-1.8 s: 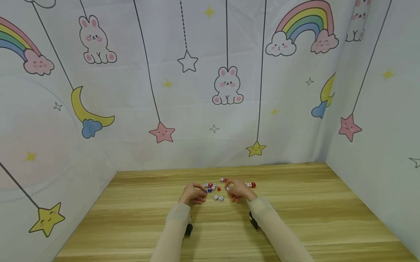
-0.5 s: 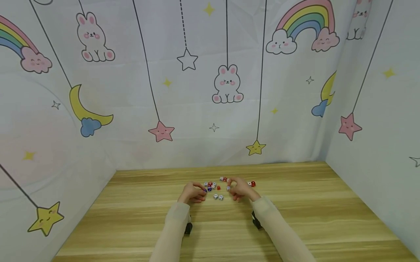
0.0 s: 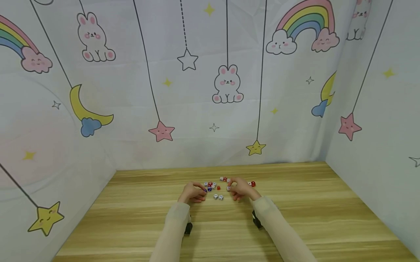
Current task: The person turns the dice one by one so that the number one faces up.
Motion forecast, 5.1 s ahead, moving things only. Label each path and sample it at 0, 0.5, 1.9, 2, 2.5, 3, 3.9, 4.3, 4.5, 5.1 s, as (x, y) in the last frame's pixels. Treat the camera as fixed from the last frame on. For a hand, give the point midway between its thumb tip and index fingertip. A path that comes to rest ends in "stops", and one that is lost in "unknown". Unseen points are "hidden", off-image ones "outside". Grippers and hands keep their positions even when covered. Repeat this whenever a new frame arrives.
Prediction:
white die: (229, 188) (228, 188) (228, 189) (228, 189) (228, 189) (227, 188) (240, 180) (253, 186) stops
right hand: (225, 186) (224, 186) (223, 188) (224, 189) (223, 188) (223, 187) (235, 180) (249, 187) (250, 188) (252, 189)

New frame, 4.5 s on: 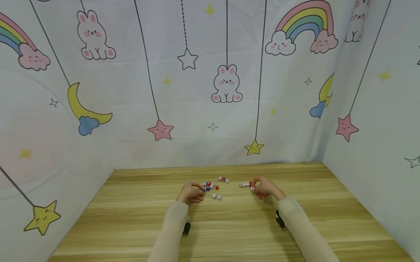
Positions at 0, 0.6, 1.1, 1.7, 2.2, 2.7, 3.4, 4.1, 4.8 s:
white die: (227, 180) (227, 180) (227, 180) (227, 180) (227, 180) (227, 180) (227, 181) (229, 187) (229, 189)
right hand: (248, 188) (251, 189) (250, 188) (249, 188) (245, 184) (224, 178) (221, 183) (224, 188) (225, 189)

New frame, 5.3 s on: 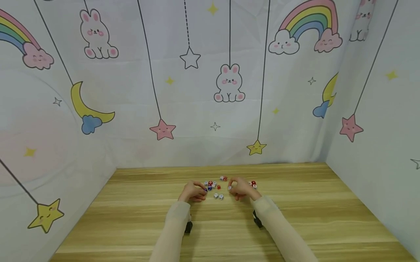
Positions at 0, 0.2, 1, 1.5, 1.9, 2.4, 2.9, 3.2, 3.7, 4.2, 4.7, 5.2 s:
white die: (230, 188) (230, 188) (230, 188) (231, 190) (231, 191) (231, 191) (232, 190) (232, 190) (232, 192) (232, 192) (233, 192) (250, 180)
right hand: (225, 188) (225, 188) (226, 187) (227, 189) (227, 191) (227, 191) (228, 191) (228, 190) (228, 189) (228, 191) (228, 192) (245, 180)

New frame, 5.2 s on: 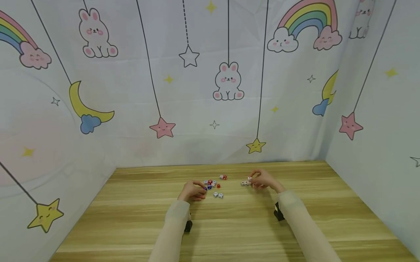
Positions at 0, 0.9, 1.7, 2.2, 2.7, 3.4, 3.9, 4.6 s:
red die: (224, 178) (224, 178) (224, 178) (224, 178) (225, 177) (227, 184) stops
right hand: (245, 179) (253, 182) (246, 171) (224, 171) (220, 175) (223, 180) (223, 184) (224, 186)

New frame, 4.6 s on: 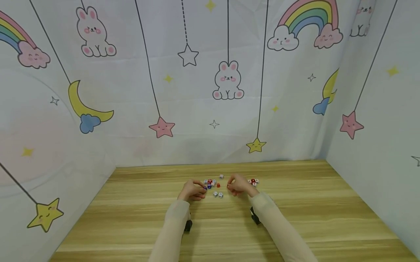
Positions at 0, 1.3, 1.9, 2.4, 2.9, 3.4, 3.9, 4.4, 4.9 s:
red die: (228, 186) (230, 186) (229, 187) (230, 188) (230, 187) (230, 186) (231, 187) (257, 176) (259, 184)
right hand: (224, 185) (225, 186) (225, 187) (226, 187) (225, 188) (225, 187) (227, 187) (251, 177) (255, 184)

